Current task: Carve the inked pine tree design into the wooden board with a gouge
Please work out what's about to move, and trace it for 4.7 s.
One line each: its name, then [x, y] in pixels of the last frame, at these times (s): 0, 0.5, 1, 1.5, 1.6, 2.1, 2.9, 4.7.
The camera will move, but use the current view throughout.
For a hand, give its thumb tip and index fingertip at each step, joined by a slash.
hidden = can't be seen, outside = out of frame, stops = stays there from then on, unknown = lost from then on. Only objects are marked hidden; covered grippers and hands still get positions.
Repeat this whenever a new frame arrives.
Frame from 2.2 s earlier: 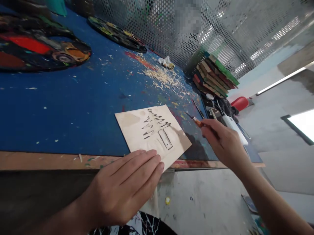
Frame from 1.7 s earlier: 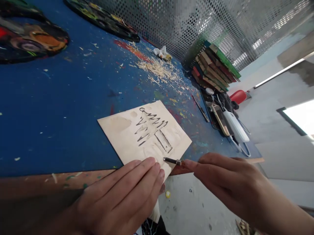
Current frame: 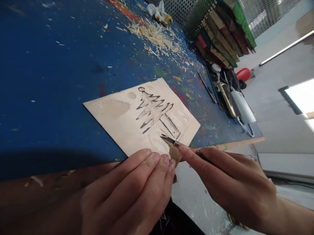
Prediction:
wooden board with inked pine tree: [143, 121] [147, 121] [150, 123] [147, 122] [148, 122] [147, 123] [143, 122] [157, 132]
wooden-handled gouge: [185, 148] [181, 151] [197, 160] [186, 153] [186, 153] [195, 160] [192, 157] hidden
left hand: [159, 172]/[174, 172] [158, 174]/[171, 169] [162, 171]/[175, 167] [160, 178]/[174, 174] [160, 176]/[174, 171] [164, 173]/[174, 168] [161, 181]/[172, 174] [170, 173]/[171, 170]
right hand: [200, 176]/[183, 148] [195, 167]/[171, 144] [211, 174]/[186, 155] [199, 175]/[181, 149] [198, 172]/[181, 148] [214, 177]/[190, 159] [218, 183]/[190, 158] unknown

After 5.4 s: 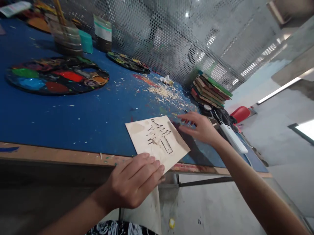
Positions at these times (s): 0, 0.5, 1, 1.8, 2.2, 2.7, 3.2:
wooden board with inked pine tree: [157, 141] [152, 140] [153, 141] [139, 134] [139, 136] [136, 136] [139, 137]
wooden-handled gouge: [187, 123] [187, 119] [187, 119] [187, 121] [174, 119] [145, 136] [190, 90]
left hand: [160, 176]/[163, 169] [157, 178]/[162, 170] [155, 177]/[162, 173] [144, 174]/[151, 158] [159, 169]/[163, 160] [157, 170]/[163, 161] [162, 174]/[161, 161]
right hand: [180, 127]/[176, 118] [160, 146]/[155, 148] [159, 144]/[159, 148] [187, 123]/[188, 123] [163, 128]/[167, 127] [144, 133]/[136, 137] [187, 102]/[185, 97]

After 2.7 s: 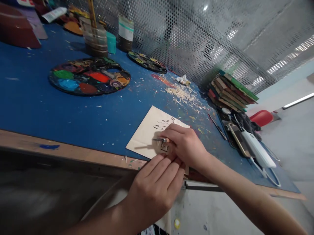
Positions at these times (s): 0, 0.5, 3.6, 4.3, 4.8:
wooden board with inked pine tree: [158, 138] [161, 139] hidden hidden [162, 145]
wooden-handled gouge: [168, 140] [217, 93] [183, 130] [173, 134] [197, 107]
left hand: [179, 177]/[186, 168] [185, 182]/[184, 168] unknown
right hand: [166, 136]/[157, 139] [210, 106]/[209, 99] [189, 127]/[179, 131] [181, 145]/[171, 135] [196, 111]/[194, 103]

